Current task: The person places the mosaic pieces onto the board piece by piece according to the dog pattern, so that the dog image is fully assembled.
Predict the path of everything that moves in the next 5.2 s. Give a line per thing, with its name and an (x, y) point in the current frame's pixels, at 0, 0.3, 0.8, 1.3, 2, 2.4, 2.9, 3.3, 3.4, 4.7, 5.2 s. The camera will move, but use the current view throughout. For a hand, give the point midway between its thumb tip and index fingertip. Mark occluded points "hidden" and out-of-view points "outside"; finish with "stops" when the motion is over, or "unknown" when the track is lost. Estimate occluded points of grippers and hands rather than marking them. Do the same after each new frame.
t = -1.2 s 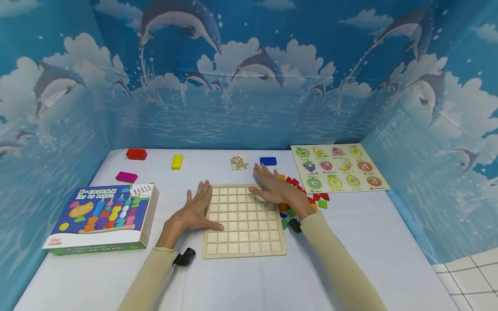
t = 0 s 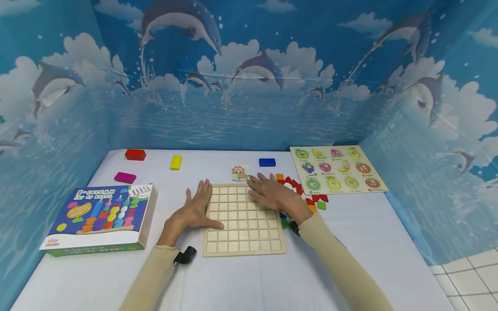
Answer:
red quarter-circle tile: (288, 180) (288, 180) (288, 180) (288, 179) (281, 172) (251, 187) (228, 191) (225, 191) stops
right hand: (256, 186) (257, 186) (289, 177) (293, 178) (287, 174) (257, 183) (235, 187) (231, 186) (230, 185) (231, 188) (232, 190)

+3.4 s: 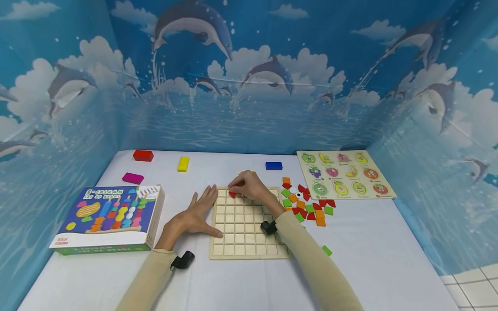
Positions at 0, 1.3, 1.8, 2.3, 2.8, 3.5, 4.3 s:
right hand: (237, 188) (238, 191) (239, 193) (239, 192) (243, 190) (294, 177) (294, 181)

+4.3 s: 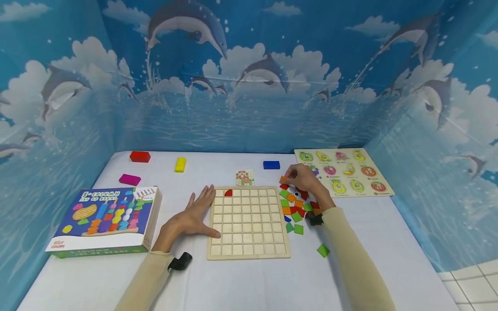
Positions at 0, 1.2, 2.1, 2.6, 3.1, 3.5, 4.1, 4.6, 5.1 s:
orange square tile: (283, 180) (240, 198) (235, 193) stops
right hand: (292, 180) (246, 201) (242, 195) (243, 193) (279, 184) (290, 185) (293, 189) stops

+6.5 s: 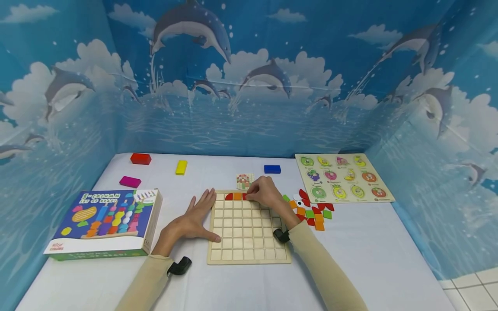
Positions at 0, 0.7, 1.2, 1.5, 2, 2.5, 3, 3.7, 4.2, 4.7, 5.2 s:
red quarter-circle tile: (330, 206) (330, 206) (330, 206) (330, 206) (330, 206) (326, 207) (316, 201) (244, 214) (222, 207) stops
right hand: (254, 197) (293, 195) (331, 202) (337, 208) (340, 209) (336, 209) (322, 202) (251, 210) (231, 202) (227, 202) (227, 205)

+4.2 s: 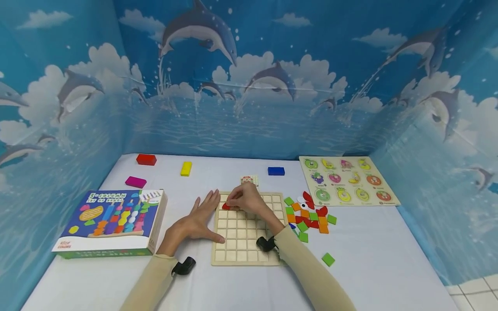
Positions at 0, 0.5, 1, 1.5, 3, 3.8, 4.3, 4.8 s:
white eye tile: (301, 200) (301, 200) (301, 200) hidden (299, 200) (249, 206) (233, 205) (232, 206)
right hand: (235, 203) (231, 203) (231, 206) (272, 207) (306, 197) (256, 205) (240, 203) (238, 203)

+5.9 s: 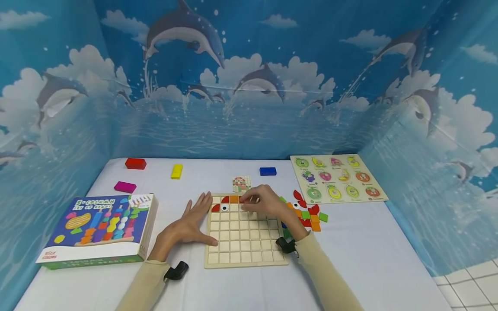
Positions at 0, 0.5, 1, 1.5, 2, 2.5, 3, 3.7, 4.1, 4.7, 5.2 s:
red mosaic tile: (302, 203) (302, 203) (302, 203) (302, 203) (302, 203) (302, 203) (303, 203) (257, 202) (243, 205) (235, 207) (233, 207)
right hand: (248, 205) (278, 203) (300, 202) (312, 208) (322, 206) (307, 196) (306, 198) (263, 199) (248, 202) (242, 205) (240, 203)

